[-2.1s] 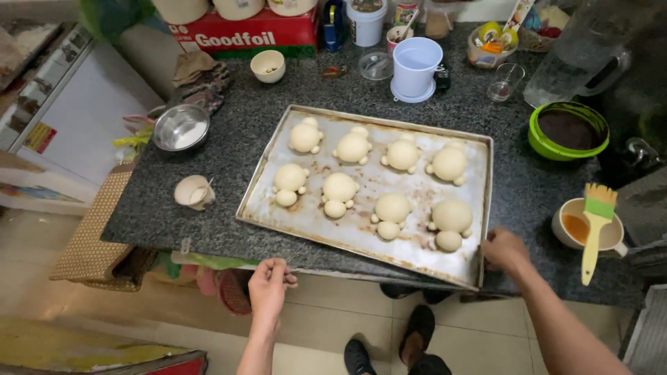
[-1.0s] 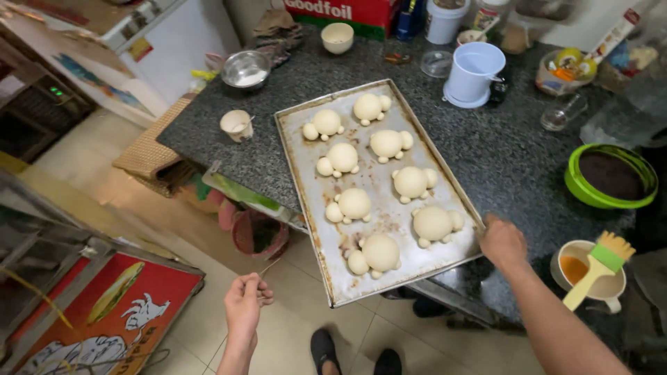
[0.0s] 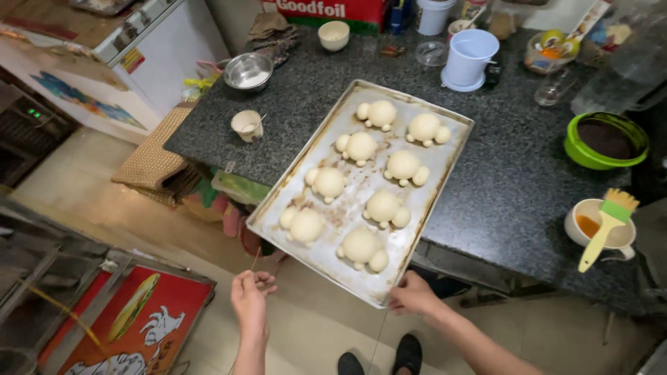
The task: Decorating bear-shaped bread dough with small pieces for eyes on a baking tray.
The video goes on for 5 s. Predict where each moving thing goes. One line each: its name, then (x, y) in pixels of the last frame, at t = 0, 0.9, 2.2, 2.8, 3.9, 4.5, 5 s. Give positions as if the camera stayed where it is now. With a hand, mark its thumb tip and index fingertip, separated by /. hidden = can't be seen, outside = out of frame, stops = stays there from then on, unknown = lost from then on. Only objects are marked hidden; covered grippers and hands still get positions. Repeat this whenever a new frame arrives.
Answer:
metal baking tray with bear-shaped dough: (365, 187) (363, 185) (406, 156) (407, 139) stops
left hand: (248, 275)/(253, 271) (275, 256)/(280, 253) (301, 118)/(304, 124) (304, 109)/(305, 108) (347, 123)/(348, 123) (316, 108)/(315, 112) (322, 113)/(318, 118)
right hand: (391, 292)/(395, 289) (439, 184)/(445, 187) (426, 215)/(421, 218) (423, 173)/(418, 183) (361, 130)/(358, 132) (373, 131)/(371, 137) (373, 128)/(370, 136)

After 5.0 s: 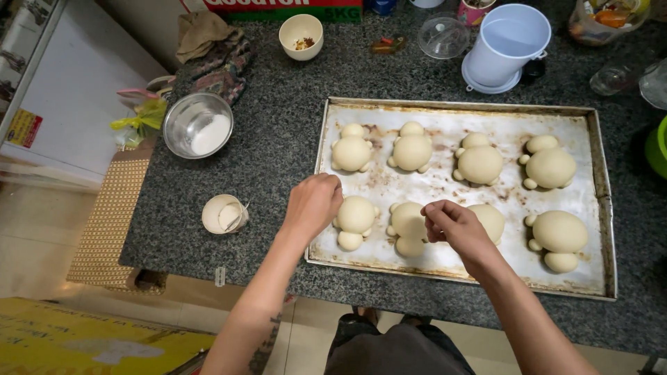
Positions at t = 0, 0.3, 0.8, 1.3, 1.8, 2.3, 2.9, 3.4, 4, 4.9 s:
left hand: (338, 190)/(334, 195) (339, 192)/(334, 196) (358, 186)/(351, 190) (371, 188)/(364, 192) (361, 190)/(353, 195) (333, 221)/(331, 221) (336, 222)/(334, 223) (357, 225)/(353, 229) (362, 226)/(357, 230) (374, 202)/(371, 204)
right hand: (426, 208)/(421, 217) (430, 208)/(424, 219) (442, 207)/(435, 215) (453, 211)/(444, 218) (449, 210)/(442, 217) (430, 208)/(425, 216) (433, 211)/(428, 220) (438, 212)/(432, 220) (452, 214)/(443, 220) (474, 214)/(465, 219)

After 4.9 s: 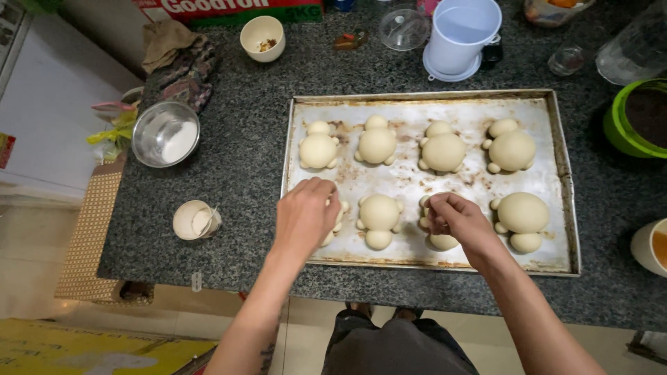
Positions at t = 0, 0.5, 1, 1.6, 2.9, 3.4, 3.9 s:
left hand: (332, 196)/(330, 197) (362, 190)/(359, 192) (367, 195)/(362, 199) (393, 187)/(384, 191) (362, 217)/(359, 219) stops
right hand: (432, 200)/(425, 207) (445, 200)/(438, 206) (450, 198)/(443, 205) (464, 200)/(457, 209) (451, 205)/(444, 212) (454, 208)/(448, 213) (458, 209)/(453, 213)

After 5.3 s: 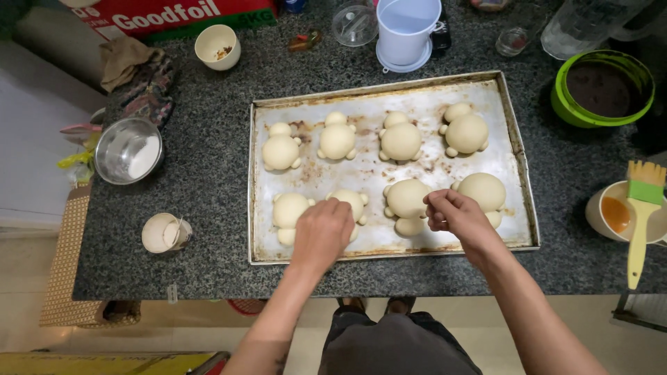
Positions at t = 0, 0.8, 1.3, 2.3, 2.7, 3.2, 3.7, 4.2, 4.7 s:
left hand: (347, 213)/(344, 216) (346, 195)/(345, 195) (399, 187)/(398, 186) (393, 182)/(387, 184) (392, 181)/(385, 184) (393, 185)/(387, 190) (422, 176)/(412, 181) (417, 183)/(413, 187) (393, 206)/(392, 206)
right hand: (432, 195)/(426, 203) (414, 195)/(411, 196) (407, 187)/(404, 189) (493, 161)/(485, 168) (481, 164)/(473, 171) (485, 165)/(476, 171) (498, 169)/(488, 175) (504, 171)/(495, 179) (489, 175)/(479, 181)

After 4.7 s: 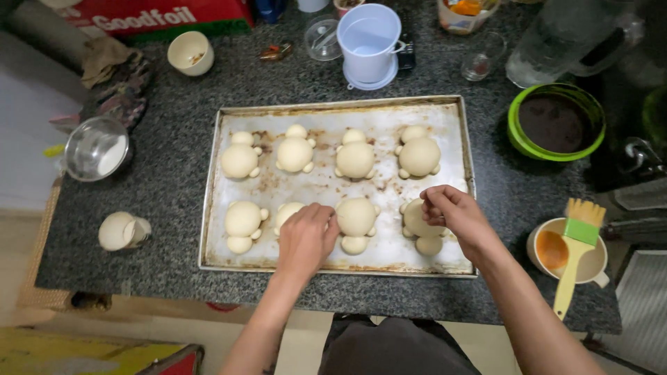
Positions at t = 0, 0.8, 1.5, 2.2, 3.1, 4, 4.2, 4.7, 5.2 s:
thin wooden toothpick: hidden hidden hidden hidden (406, 201) (418, 196) (421, 195) (423, 199) (426, 203)
left hand: (332, 219)/(331, 219) (337, 224)/(336, 224) (362, 227)/(356, 234) (347, 207)/(345, 208) (413, 197)/(409, 197) (414, 203)/(409, 204) (429, 193)/(422, 195) (442, 198)/(432, 199) (433, 200)/(429, 200)
right hand: (429, 193)/(421, 198) (425, 197)/(418, 201) (436, 196)/(428, 203) (442, 199)/(436, 204) (484, 197)/(474, 201) (492, 204)/(483, 207) (497, 205)/(487, 208) (508, 209)/(498, 212) (506, 210)/(495, 213)

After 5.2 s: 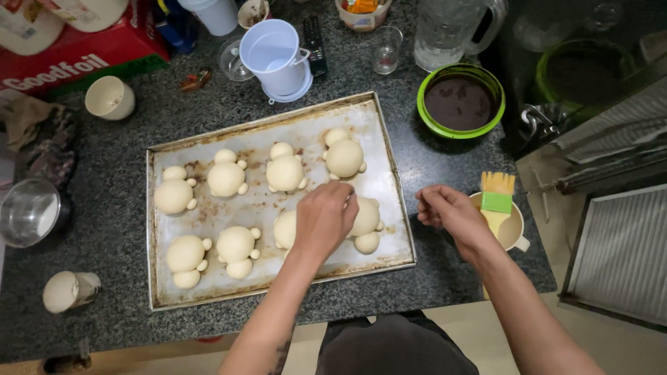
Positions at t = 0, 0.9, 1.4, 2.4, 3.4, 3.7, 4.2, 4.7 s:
left hand: (352, 197)/(350, 197) (348, 224)/(345, 226) (367, 223)/(363, 225) (348, 208)/(345, 208) (306, 225)/(306, 225) (211, 279)/(216, 275) (43, 346)/(55, 346) (22, 367)/(32, 366)
right hand: (427, 191)/(420, 196) (413, 195)/(406, 201) (418, 195)/(412, 200) (422, 195)/(414, 200) (336, 215)/(335, 217) (277, 233)/(281, 238) (207, 224)/(211, 233) (141, 246)/(146, 255)

